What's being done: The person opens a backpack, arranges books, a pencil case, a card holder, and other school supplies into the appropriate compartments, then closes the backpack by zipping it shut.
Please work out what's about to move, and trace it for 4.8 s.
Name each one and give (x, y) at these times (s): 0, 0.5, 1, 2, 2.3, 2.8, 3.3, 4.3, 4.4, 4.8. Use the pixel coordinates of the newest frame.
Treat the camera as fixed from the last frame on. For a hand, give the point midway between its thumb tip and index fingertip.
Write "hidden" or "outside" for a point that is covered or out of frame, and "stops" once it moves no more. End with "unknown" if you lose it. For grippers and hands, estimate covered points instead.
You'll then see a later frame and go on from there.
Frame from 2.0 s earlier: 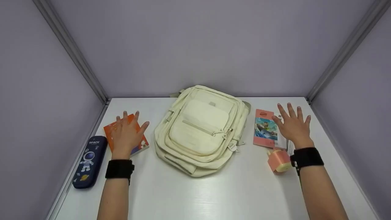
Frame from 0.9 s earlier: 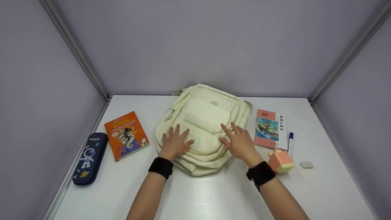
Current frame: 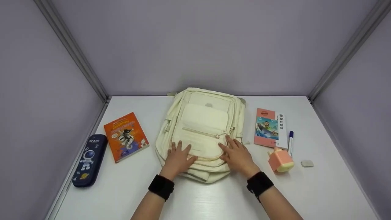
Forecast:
cream backpack: (202, 134) (200, 131) (201, 126) (201, 126) (201, 126) (202, 125) (202, 125) (201, 126) stops
right hand: (220, 148) (224, 140) (226, 134) (242, 126) (240, 127) (239, 125) (236, 124) stops

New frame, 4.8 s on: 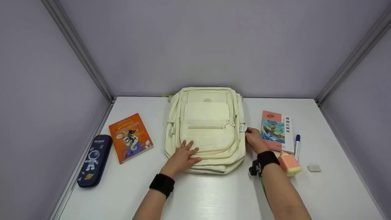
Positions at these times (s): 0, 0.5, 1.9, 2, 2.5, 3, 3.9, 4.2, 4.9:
right hand: (241, 129) (247, 130) (246, 153) (246, 157) (243, 165) (232, 167) (228, 163) (226, 166) (229, 158)

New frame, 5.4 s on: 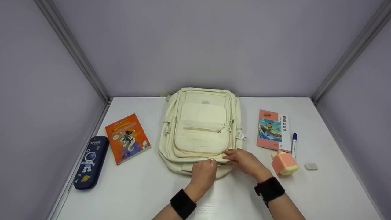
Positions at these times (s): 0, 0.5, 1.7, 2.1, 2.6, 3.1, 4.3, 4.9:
cream backpack: (201, 132) (203, 133) (207, 135) (207, 134) (208, 134) (211, 133) (216, 133) (216, 133)
left hand: (214, 165) (200, 163) (177, 160) (177, 163) (179, 164) (189, 164) (180, 161) (177, 157)
right hand: (225, 161) (228, 158) (237, 156) (236, 160) (201, 160) (207, 158) (217, 157) (217, 158)

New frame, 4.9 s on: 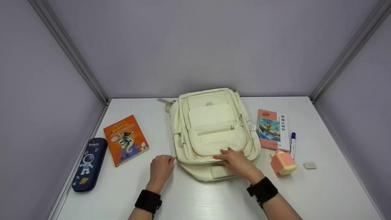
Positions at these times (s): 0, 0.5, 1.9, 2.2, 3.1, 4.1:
cream backpack: (214, 133) (214, 133) (214, 133) (215, 134) (212, 134) (207, 138)
left hand: (176, 157) (172, 150) (171, 138) (185, 136) (205, 156) (191, 132)
right hand: (216, 159) (216, 160) (216, 159) (216, 157) (215, 155) (228, 134)

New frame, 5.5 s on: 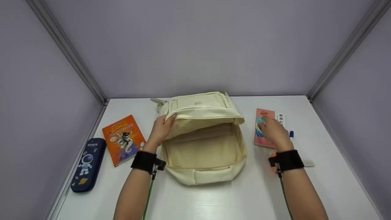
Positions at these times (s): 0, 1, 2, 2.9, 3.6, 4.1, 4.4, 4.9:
cream backpack: (202, 137) (196, 134) stops
pink and white illustrated book: (270, 129) (259, 128) (248, 133) (248, 132) (248, 130) (256, 128) (255, 129) (237, 140)
left hand: (175, 119) (169, 117) (167, 118) (167, 119) (168, 119) (167, 116) (167, 114) (169, 112)
right hand: (260, 119) (246, 142) (258, 138) (256, 141) (259, 127) (275, 124) (277, 126) (258, 135)

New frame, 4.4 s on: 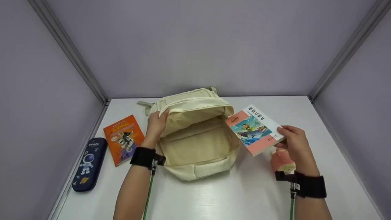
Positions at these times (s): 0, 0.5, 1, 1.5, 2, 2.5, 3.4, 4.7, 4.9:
pink and white illustrated book: (255, 130) (237, 140) (213, 140) (211, 140) (203, 137) (198, 131) (197, 130) hidden hidden
left hand: (167, 114) (170, 112) (171, 112) (171, 112) (171, 112) (171, 112) (172, 114) (185, 148) (182, 148)
right hand: (277, 126) (259, 135) (232, 139) (227, 144) (219, 139) (215, 137) (216, 136) (227, 153) (225, 160)

